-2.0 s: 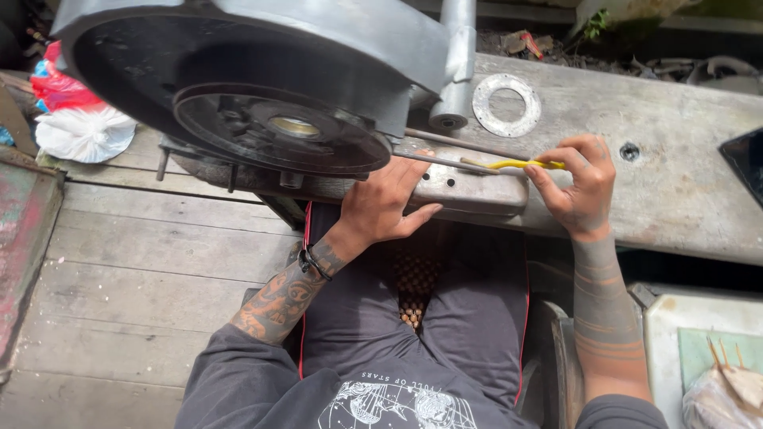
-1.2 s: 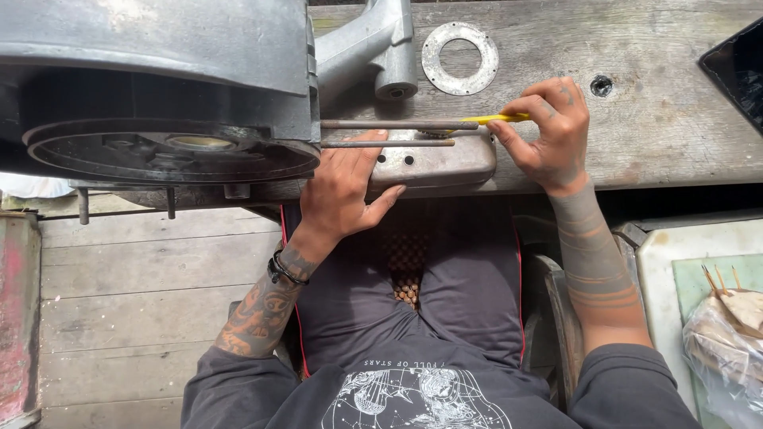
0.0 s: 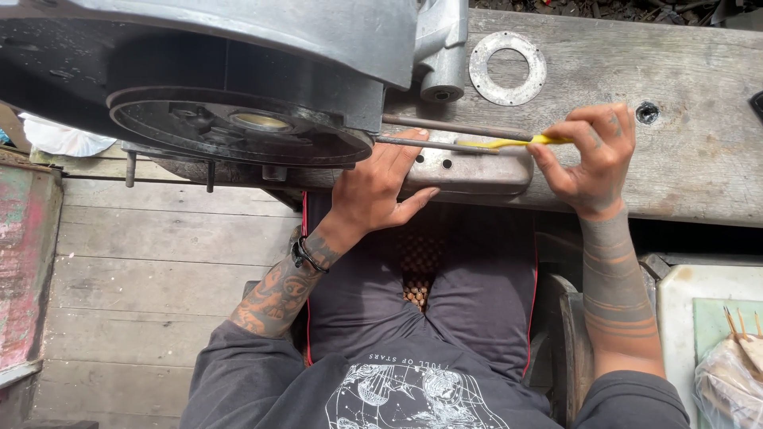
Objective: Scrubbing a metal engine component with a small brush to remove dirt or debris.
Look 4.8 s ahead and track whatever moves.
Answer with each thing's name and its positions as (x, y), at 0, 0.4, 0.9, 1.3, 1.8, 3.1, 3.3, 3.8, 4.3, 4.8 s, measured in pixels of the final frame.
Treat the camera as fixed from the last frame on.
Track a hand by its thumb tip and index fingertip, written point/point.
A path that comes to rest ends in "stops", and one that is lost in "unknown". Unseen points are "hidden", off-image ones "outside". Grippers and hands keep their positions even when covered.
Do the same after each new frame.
small yellow-handled brush: (517, 143) (516, 145) (520, 147) (527, 143) (538, 146) (570, 143) (566, 144) (571, 144) (513, 127) (513, 136)
left hand: (436, 187)/(425, 134) (436, 189)/(422, 133) (431, 194)/(427, 142) (429, 195)/(424, 143) (429, 197)/(423, 137) (435, 191)/(418, 143) (435, 189)/(418, 142) (430, 193)/(416, 137) (430, 194)/(417, 132) (424, 200)/(418, 138)
right hand: (532, 142)/(551, 138) (530, 146)/(548, 140) (531, 148)/(550, 142) (534, 142)/(554, 138) (549, 146)/(564, 143) (578, 144)/(601, 144) (576, 146)/(599, 146) (587, 145)/(602, 144) (521, 129)/(538, 123) (516, 139)/(534, 130)

